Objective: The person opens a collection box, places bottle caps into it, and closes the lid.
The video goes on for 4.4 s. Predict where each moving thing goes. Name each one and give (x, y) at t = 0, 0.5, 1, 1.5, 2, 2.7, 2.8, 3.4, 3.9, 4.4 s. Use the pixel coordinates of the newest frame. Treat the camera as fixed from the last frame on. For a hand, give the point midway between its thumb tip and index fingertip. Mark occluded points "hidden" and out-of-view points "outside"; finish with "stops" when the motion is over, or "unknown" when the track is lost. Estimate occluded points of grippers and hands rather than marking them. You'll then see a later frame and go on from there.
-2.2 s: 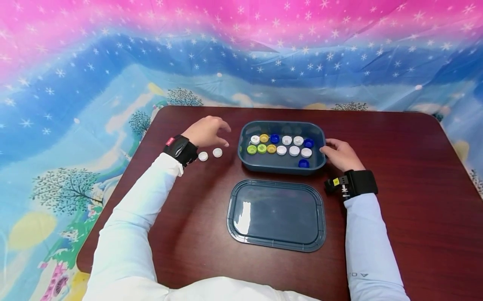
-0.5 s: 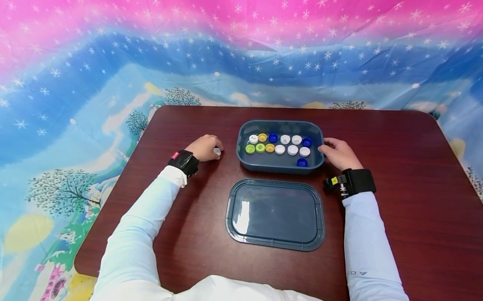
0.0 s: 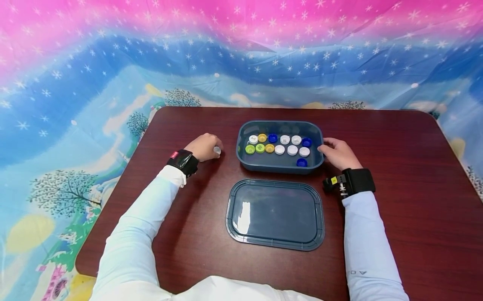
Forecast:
white bottle cap: (217, 150) (220, 140) (237, 133) (263, 136) (282, 146) hidden hidden hidden hidden hidden
left hand: (221, 152) (223, 141) (242, 134) (268, 140) (285, 149) (292, 157) (292, 158) (298, 164) stops

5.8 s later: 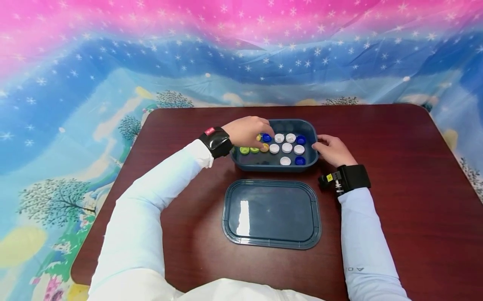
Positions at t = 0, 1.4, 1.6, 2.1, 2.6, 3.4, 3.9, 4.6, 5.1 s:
white bottle cap: hidden (195, 158) (195, 158) (196, 157) (196, 157) (210, 141) (241, 139) (268, 147) hidden
left hand: (270, 145) (200, 155) (201, 157) (201, 160) (201, 159) (216, 142) (248, 141) (273, 150) (273, 156)

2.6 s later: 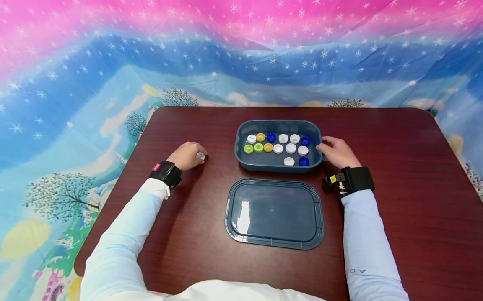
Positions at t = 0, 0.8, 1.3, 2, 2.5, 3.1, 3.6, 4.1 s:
white bottle cap: (201, 156) (215, 139) (247, 138) (273, 147) hidden hidden hidden hidden
left hand: (205, 157) (222, 140) (253, 140) (278, 150) (277, 156) (281, 160) stops

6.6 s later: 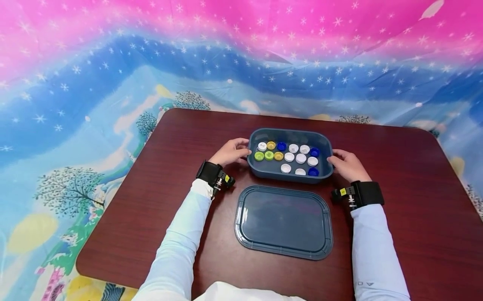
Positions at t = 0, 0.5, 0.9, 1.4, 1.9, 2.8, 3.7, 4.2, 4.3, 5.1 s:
blue-gray plastic box lid: (284, 222) (284, 222) (284, 222) (284, 222) (284, 220) (284, 220) (284, 221) (289, 212) (291, 209) (298, 171)
left hand: (251, 146) (246, 143) (241, 143) (248, 194) (241, 214) (234, 214) (233, 217) (235, 205) (236, 203) (246, 170)
right hand: (331, 153) (338, 150) (347, 158) (327, 202) (330, 232) (334, 238) (336, 237) (341, 225) (345, 222) (351, 183)

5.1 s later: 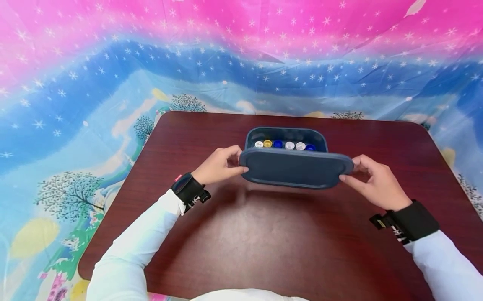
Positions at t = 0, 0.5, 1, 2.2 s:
blue-gray plastic box lid: (294, 167) (294, 146) (291, 142) (288, 149)
left hand: (244, 168) (248, 139) (251, 134) (251, 145)
right hand: (346, 177) (344, 141) (334, 133) (328, 142)

